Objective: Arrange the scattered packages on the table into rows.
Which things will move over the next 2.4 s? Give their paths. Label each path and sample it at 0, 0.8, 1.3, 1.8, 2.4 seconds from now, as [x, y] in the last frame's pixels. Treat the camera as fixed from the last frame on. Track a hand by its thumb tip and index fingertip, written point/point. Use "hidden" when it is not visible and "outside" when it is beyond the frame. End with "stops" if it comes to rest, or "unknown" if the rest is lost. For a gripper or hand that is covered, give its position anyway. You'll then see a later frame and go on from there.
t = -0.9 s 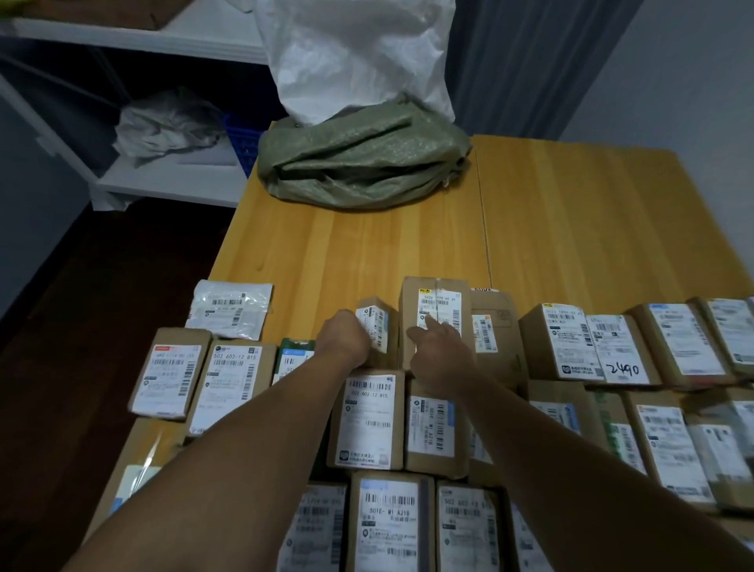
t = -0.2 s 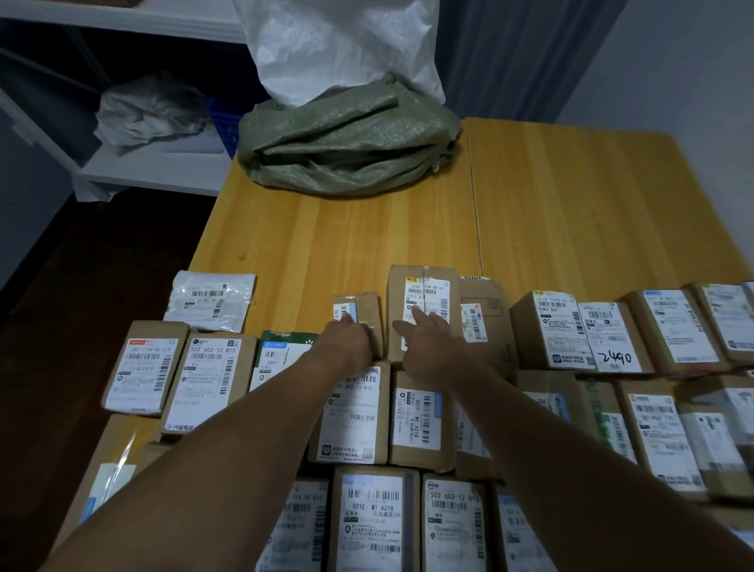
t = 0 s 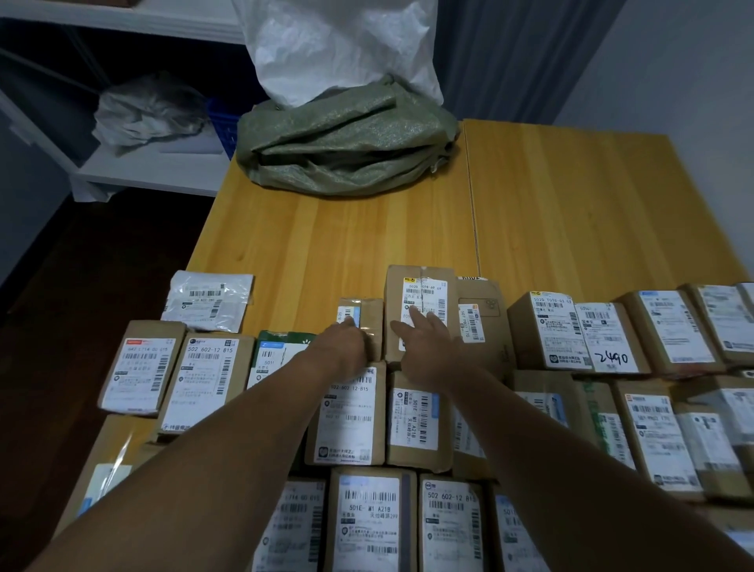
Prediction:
flat white plastic mailer: [209, 301] [209, 301] [209, 301] [209, 296] [271, 298]
left hand: [357, 353]/[360, 354] [317, 333]/[318, 311] [222, 323]/[214, 308] [264, 332]/[252, 327] [281, 307]/[282, 297]
right hand: [412, 357]/[393, 320] [416, 356]/[395, 318] [331, 334]/[323, 327] [339, 340]/[346, 337] [335, 349]/[342, 343]

